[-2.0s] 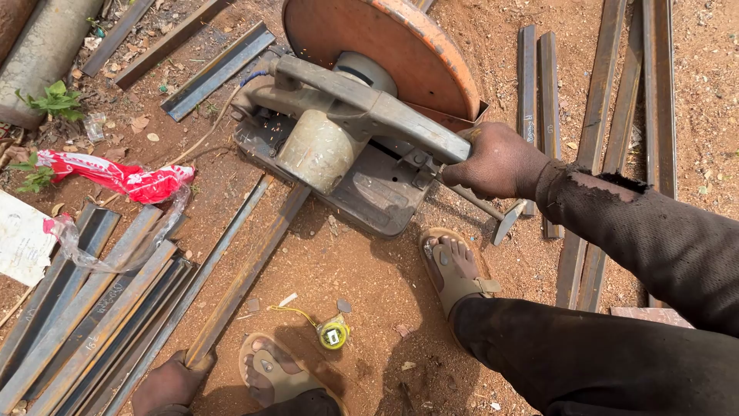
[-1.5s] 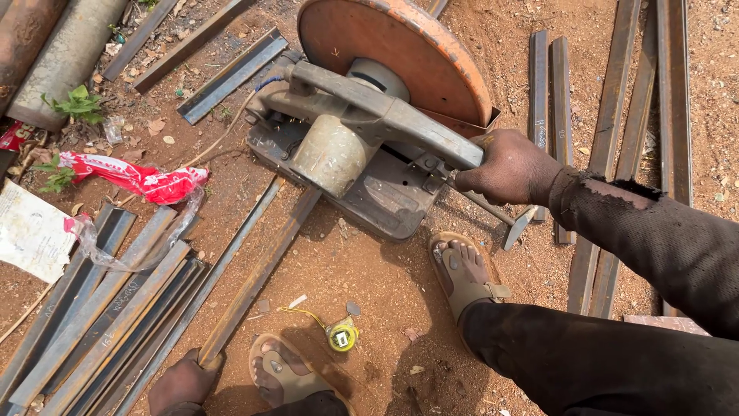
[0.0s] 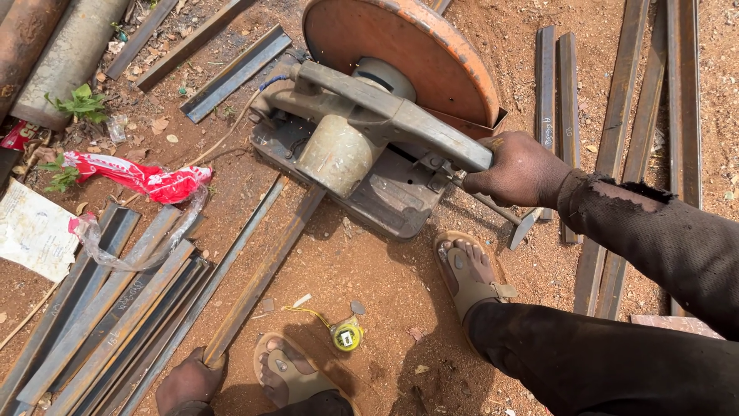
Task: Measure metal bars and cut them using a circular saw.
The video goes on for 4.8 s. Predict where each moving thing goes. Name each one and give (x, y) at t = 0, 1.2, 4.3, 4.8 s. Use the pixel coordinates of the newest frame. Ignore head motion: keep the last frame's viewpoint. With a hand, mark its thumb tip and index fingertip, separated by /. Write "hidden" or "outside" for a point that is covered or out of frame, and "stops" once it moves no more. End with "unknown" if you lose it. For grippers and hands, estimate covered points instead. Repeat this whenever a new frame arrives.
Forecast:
chop saw with orange blade guard: (375, 116) (377, 117) (350, 79) (350, 79)
long rusty angle iron bar: (268, 273) (268, 273) hidden (272, 300)
short angle iron bar: hidden hidden outside (481, 29)
right hand: (469, 184)/(474, 169) (467, 186)/(473, 173) (558, 57)/(549, 59) unknown

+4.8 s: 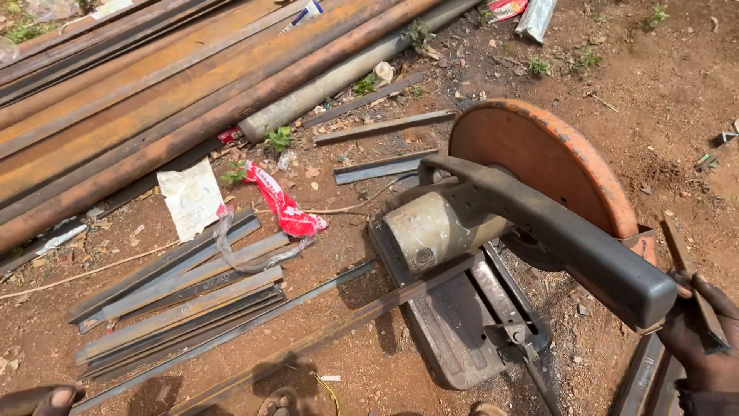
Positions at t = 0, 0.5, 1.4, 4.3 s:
short angle iron bar: (604, 230) (682, 345) (21, 330) (219, 278)
yellow tape measure: outside outside outside (522, 414)

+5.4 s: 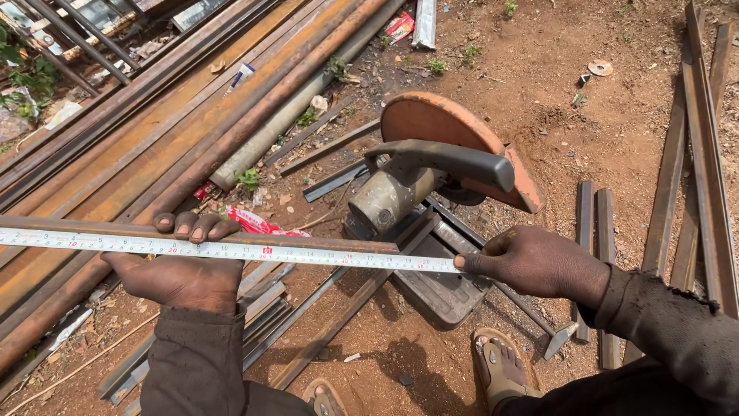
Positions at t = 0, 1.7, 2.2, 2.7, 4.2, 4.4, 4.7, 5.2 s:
short angle iron bar: (196, 232) outside outside hidden (536, 242) (531, 262) stops
yellow tape measure: (497, 263) hidden hidden (605, 279) (552, 277) (518, 303) (382, 298) (264, 373)
left hand: (91, 245)/(162, 229) outside outside unknown

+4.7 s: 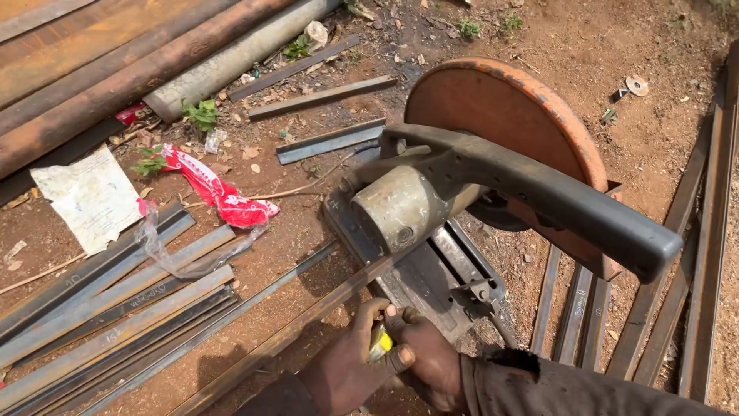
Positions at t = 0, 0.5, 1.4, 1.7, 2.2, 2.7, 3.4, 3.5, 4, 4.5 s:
yellow tape measure: (380, 343) (202, 396) (221, 377) (229, 371) (234, 371) (221, 376) (225, 375) stops
small white chalk stick: (305, 369) (305, 369) (305, 369) (305, 369) (305, 369) (289, 374) (288, 345) (277, 351) (270, 353) (268, 356)
left hand: (407, 351)/(383, 301) (227, 390)/(221, 368) (224, 381)/(232, 375) (234, 371)/(243, 361) (239, 372)/(244, 363) (233, 373)/(229, 374) (222, 379)/(227, 370) (223, 379)/(228, 371) (222, 382)/(230, 370) (224, 386)/(231, 372)
right hand: (392, 321)/(385, 324) (383, 257)/(372, 267) (390, 263)/(385, 273) (387, 257)/(389, 265) (392, 252)/(395, 260) (293, 390)/(294, 374) (288, 350)/(292, 342) (278, 360)/(280, 348) (274, 367)/(271, 350) (274, 369)/(272, 351)

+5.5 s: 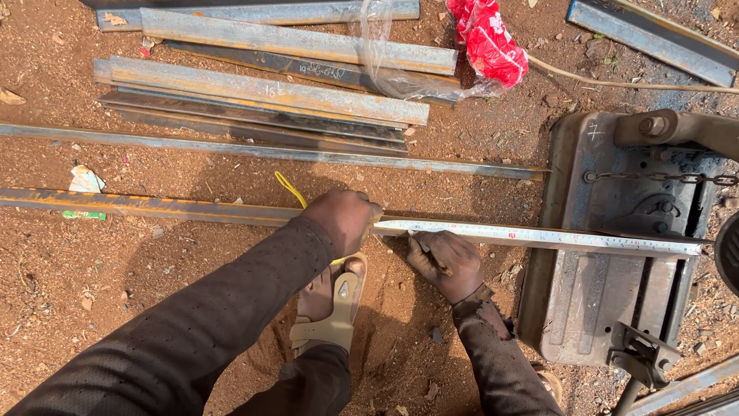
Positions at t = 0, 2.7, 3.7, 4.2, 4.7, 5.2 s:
long rusty angle iron bar: (289, 216) (289, 216) (399, 237) (412, 231) (476, 234) (524, 246)
yellow tape measure: (365, 224) (412, 378) (420, 322) stops
small white chalk stick: (418, 242) (450, 297) stops
left hand: (355, 232)/(372, 218) (415, 384)/(429, 372) (340, 250)/(333, 225) (352, 235)/(326, 220) (438, 238)/(414, 203) (445, 238)/(412, 191)

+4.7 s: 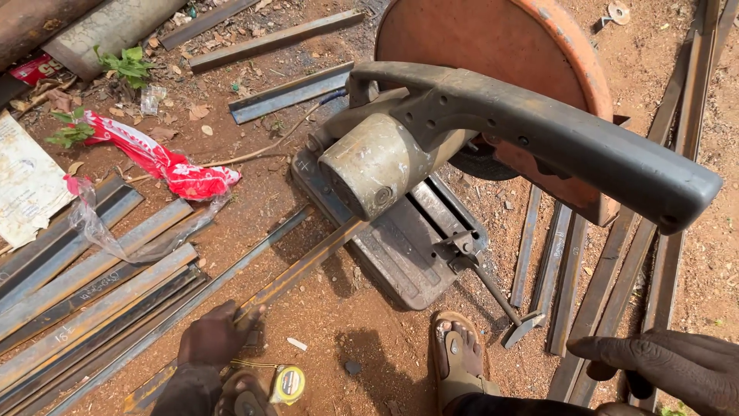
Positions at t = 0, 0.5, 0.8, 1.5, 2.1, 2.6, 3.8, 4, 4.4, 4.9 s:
chop saw with orange blade guard: (433, 121) (447, 124) (412, 122) (411, 149) (415, 156) (418, 155) (411, 163) (410, 162) (410, 167) (411, 174)
long rusty angle iron bar: (277, 287) (316, 260) (322, 231) (287, 242) (288, 243) (294, 241) (293, 244) (292, 246) (291, 248) (283, 257)
left hand: (259, 312)/(234, 306) (263, 308)/(229, 299) (250, 293)/(226, 302) (249, 287)/(211, 280) (252, 285)/(215, 279) (255, 284)/(217, 281) (259, 288)/(223, 282) (257, 287)/(221, 281) (257, 291)/(218, 288) (256, 291)/(218, 299)
right hand: (672, 397)/(651, 336) (595, 185)/(619, 118) (515, 182)/(525, 147) (517, 261)/(515, 238) (510, 261)/(525, 248) (523, 259)/(527, 231) (508, 259)/(532, 250) (508, 262)/(529, 240) (507, 266)/(522, 249) (505, 270)/(516, 250)

